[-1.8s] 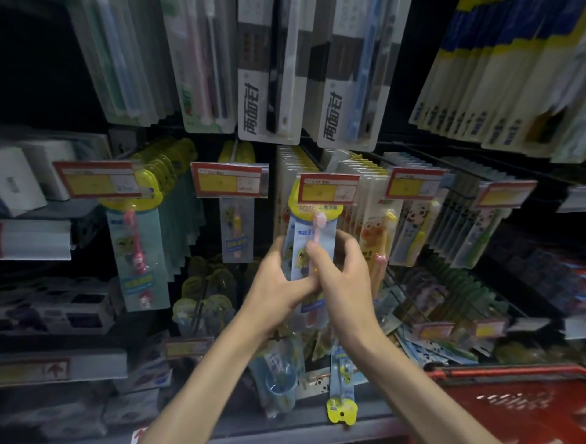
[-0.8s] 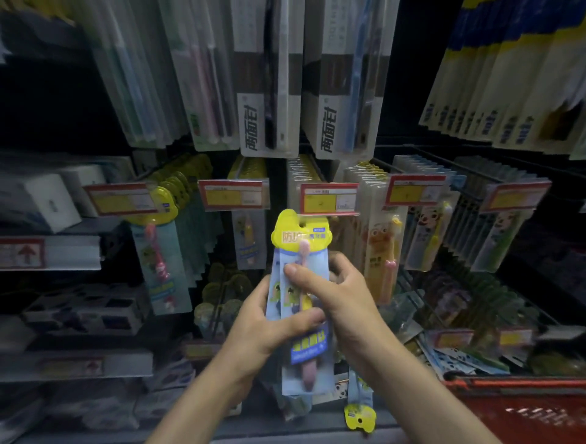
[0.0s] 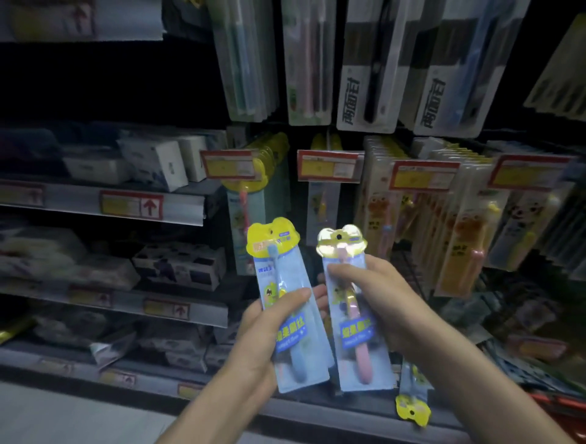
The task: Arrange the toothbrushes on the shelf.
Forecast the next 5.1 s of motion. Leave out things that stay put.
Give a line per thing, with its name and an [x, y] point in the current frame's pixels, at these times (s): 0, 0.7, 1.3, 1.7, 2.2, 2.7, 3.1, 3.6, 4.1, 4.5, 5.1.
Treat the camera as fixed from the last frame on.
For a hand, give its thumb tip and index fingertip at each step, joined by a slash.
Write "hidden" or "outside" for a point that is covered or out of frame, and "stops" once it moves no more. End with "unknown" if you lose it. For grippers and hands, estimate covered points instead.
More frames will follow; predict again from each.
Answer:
pink toothbrush pack with yellow top: [354, 308] [341, 263] [341, 239] [329, 228] [325, 215] [325, 199] [318, 198] [318, 198] hidden hidden hidden
blue toothbrush pack with yellow top: [287, 305] hidden [263, 135] [257, 121] [238, 125] [235, 119] [211, 128] [265, 241] [298, 244] [345, 233] [350, 224]
green toothbrush pack with yellow top: hidden hidden hidden hidden hidden hidden hidden hidden [282, 245] [256, 253] [265, 206]
red and yellow price tag holder: [330, 166] [330, 166] [333, 139] [332, 139] [332, 139] [332, 142] [330, 166] stops
left hand: [314, 293]/[316, 286] [297, 212]/[301, 194] [282, 172]/[290, 147] [290, 176]/[294, 153] [283, 175]/[284, 147] [286, 183]/[287, 151] [278, 210]/[284, 184] [301, 292]/[298, 271] [311, 272]/[313, 258] [289, 249]/[293, 251] [297, 201]/[305, 209]
right hand: [331, 271]/[326, 275] [333, 257]/[334, 245] [340, 231]/[343, 221] [329, 228]/[334, 221] [332, 201]/[337, 199] [334, 204]/[337, 196] [337, 228]/[335, 210] [272, 263]/[300, 241] [307, 251]/[314, 233] [329, 243]/[331, 243] [346, 256]/[344, 221]

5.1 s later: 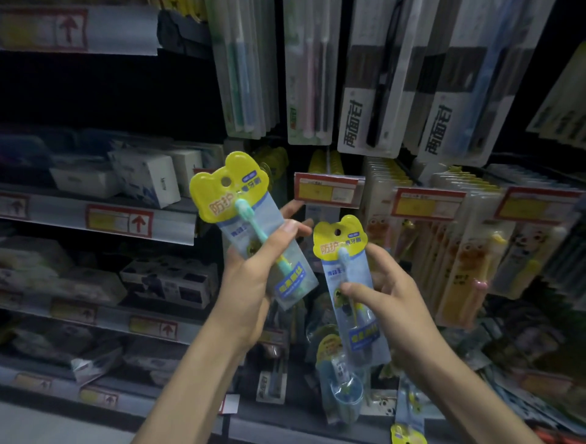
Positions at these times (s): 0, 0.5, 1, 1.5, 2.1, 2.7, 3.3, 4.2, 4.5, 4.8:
blue toothbrush pack with yellow top: [352, 291] [348, 277] [304, 244] [310, 227] [319, 236] [319, 236] [319, 236] hidden hidden hidden
green toothbrush pack with yellow top: [258, 231] [244, 203] [240, 205] [245, 211] [245, 241] [289, 322] [330, 296] [322, 260] [321, 247] [323, 248]
red and yellow price tag holder: [329, 190] [332, 163] [331, 163] [333, 165] [329, 191] [329, 191] [329, 191] [332, 163] stops
left hand: [292, 227]/[301, 235] [281, 198]/[293, 209] [280, 203]/[292, 214] [283, 209]/[294, 221] [283, 234]/[298, 248] [283, 296]/[314, 311] [280, 245]/[280, 228] [276, 192]/[285, 161] stops
right hand: [343, 283]/[342, 246] [340, 260]/[347, 243] [326, 234]/[335, 216] [320, 227]/[335, 218] [331, 267]/[343, 255] [302, 293]/[299, 298] [339, 276]/[334, 275] [332, 245]/[335, 239] [330, 233]/[335, 229] [334, 232]/[337, 228]

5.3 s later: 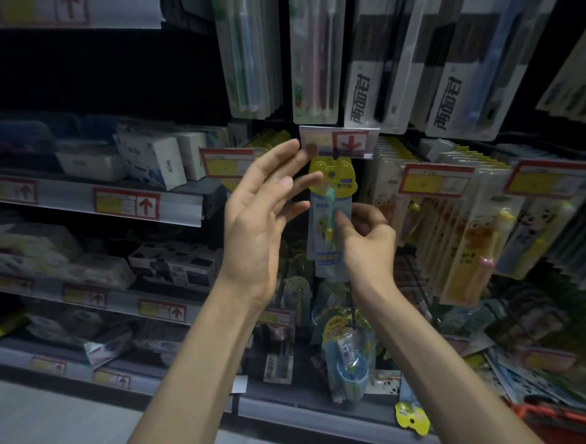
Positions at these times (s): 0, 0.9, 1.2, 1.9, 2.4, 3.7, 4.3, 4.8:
red and yellow price tag holder: [339, 143] [335, 168] stops
left hand: [284, 181]/[294, 149] [222, 233]/[227, 226] [217, 229]/[240, 217] [240, 222]/[252, 213] [236, 206]/[244, 202] [231, 223]/[230, 204] [239, 207]/[240, 198] [244, 213]/[241, 200]
right hand: [341, 209]/[344, 206] [243, 249]/[274, 213] [235, 215]/[282, 194] [228, 216]/[270, 191] [248, 185]/[290, 170] [252, 205]/[274, 187] [250, 199]/[275, 172] [259, 186]/[274, 167]

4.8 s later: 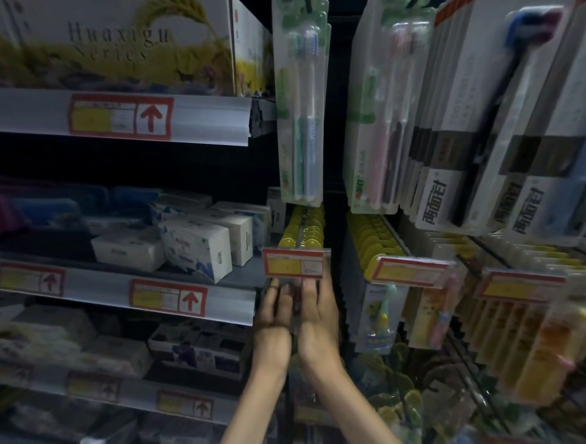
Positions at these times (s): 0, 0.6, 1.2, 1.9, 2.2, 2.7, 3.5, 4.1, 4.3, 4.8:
left hand: [285, 294]/[278, 276] [283, 296]/[281, 278] [292, 331]/[277, 300] [354, 345]/[354, 325] [363, 319]/[362, 307] [360, 281]/[355, 267] [357, 278]/[357, 268] [363, 318]/[346, 293] [364, 318]/[352, 296] [368, 332]/[350, 301]
right hand: [312, 274]/[320, 248] [310, 278]/[322, 253] [314, 313]/[334, 283] [384, 338]/[394, 335] [415, 318]/[421, 304] [410, 279]/[416, 265] [404, 276]/[411, 263] [387, 325]/[408, 286] [385, 317]/[392, 287] [397, 324]/[415, 291]

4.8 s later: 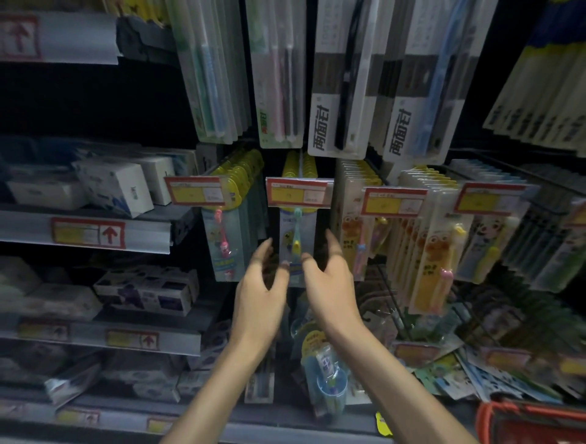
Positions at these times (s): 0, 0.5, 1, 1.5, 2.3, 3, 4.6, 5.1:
left hand: [283, 259]/[271, 235] [308, 279]/[305, 254] [381, 279]/[377, 245] [459, 299]/[446, 259] [388, 220]/[407, 211] [389, 213]/[394, 210] unknown
right hand: [307, 250]/[331, 224] [357, 262]/[367, 234] [453, 260]/[459, 235] [521, 305]/[525, 263] [452, 227]/[441, 219] [424, 234]/[426, 238] unknown

